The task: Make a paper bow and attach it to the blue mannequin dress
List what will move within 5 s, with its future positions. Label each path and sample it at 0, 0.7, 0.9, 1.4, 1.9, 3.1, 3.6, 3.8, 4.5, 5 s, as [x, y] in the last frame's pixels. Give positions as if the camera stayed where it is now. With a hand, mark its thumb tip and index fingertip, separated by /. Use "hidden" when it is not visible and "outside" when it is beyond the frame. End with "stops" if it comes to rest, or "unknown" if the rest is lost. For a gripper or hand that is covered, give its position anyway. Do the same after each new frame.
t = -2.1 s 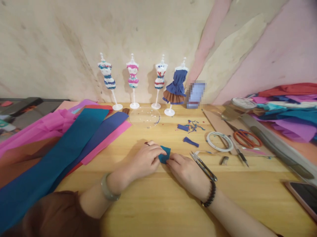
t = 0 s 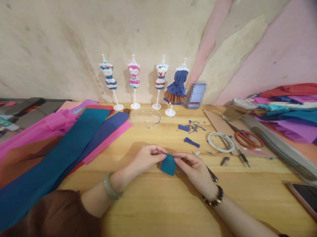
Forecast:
left hand: [170, 158]/[166, 155] [166, 153]/[166, 154] [170, 157]/[166, 157] [168, 159]/[169, 156] [170, 162]/[172, 160] [168, 157]/[166, 156] [169, 157]/[166, 153] [167, 156]/[169, 157] [167, 158]/[170, 156] [167, 158]/[169, 159]
right hand: [174, 159]/[172, 157] [176, 160]/[171, 160] [175, 162]/[169, 163] [173, 160]/[172, 154] [174, 160]/[172, 155] [175, 158]/[174, 153] [173, 161]/[170, 160] [174, 160]/[172, 158] stops

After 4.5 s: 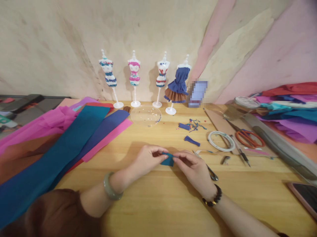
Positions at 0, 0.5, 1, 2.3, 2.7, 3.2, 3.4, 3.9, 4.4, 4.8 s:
left hand: [167, 157]/[170, 154] [167, 156]/[169, 157] [168, 158]/[170, 161] [166, 154]/[166, 154] [166, 155]/[167, 154] [169, 159]/[167, 156] [170, 160]/[165, 153] [168, 159]/[167, 153] [164, 156]/[167, 157] [167, 159]/[170, 157]
right hand: [175, 158]/[173, 158] [175, 158]/[173, 158] [172, 160]/[169, 161] [177, 158]/[173, 157] [177, 158]/[173, 156] [175, 157]/[175, 156] [175, 160]/[174, 152] [175, 159]/[174, 151] [175, 159]/[171, 160] [174, 160]/[171, 158]

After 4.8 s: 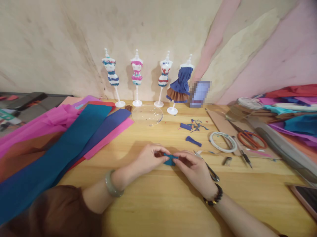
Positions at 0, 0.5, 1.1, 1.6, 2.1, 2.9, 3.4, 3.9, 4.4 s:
right hand: [175, 159]/[172, 158] [176, 159]/[173, 158] [177, 158]/[174, 160] [175, 159]/[172, 161] [176, 159]/[173, 155] [178, 159]/[174, 157] [177, 157]/[176, 156] [177, 162]/[174, 151] [177, 161]/[175, 153]

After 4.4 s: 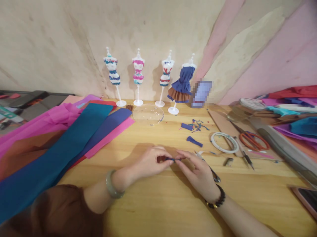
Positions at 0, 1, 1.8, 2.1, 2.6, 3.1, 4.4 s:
left hand: [172, 161]/[175, 162] [168, 156]/[169, 154] [170, 158]/[172, 156] [169, 157]/[172, 156] stops
right hand: [178, 161]/[176, 153] [177, 160]/[174, 157] [177, 159]/[173, 157] [176, 159]/[172, 159] stops

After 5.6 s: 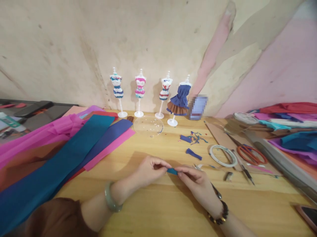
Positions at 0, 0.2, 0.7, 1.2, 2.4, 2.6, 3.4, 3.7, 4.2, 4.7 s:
left hand: [165, 169]/[172, 169] [166, 169]/[173, 170] [170, 174]/[173, 171] [169, 174]/[173, 169] [168, 172]/[171, 164] [170, 174]/[170, 164] [166, 169]/[172, 168] [165, 170]/[171, 168] [167, 172]/[168, 169] [166, 173]/[168, 172]

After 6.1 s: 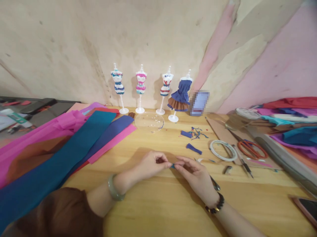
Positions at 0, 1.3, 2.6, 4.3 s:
left hand: [171, 164]/[168, 167] [172, 167]/[173, 163] [170, 165]/[172, 167] [165, 166]/[169, 155]
right hand: [176, 166]/[175, 159] [176, 167]/[171, 167] [174, 166]/[171, 167] [179, 73]/[181, 81]

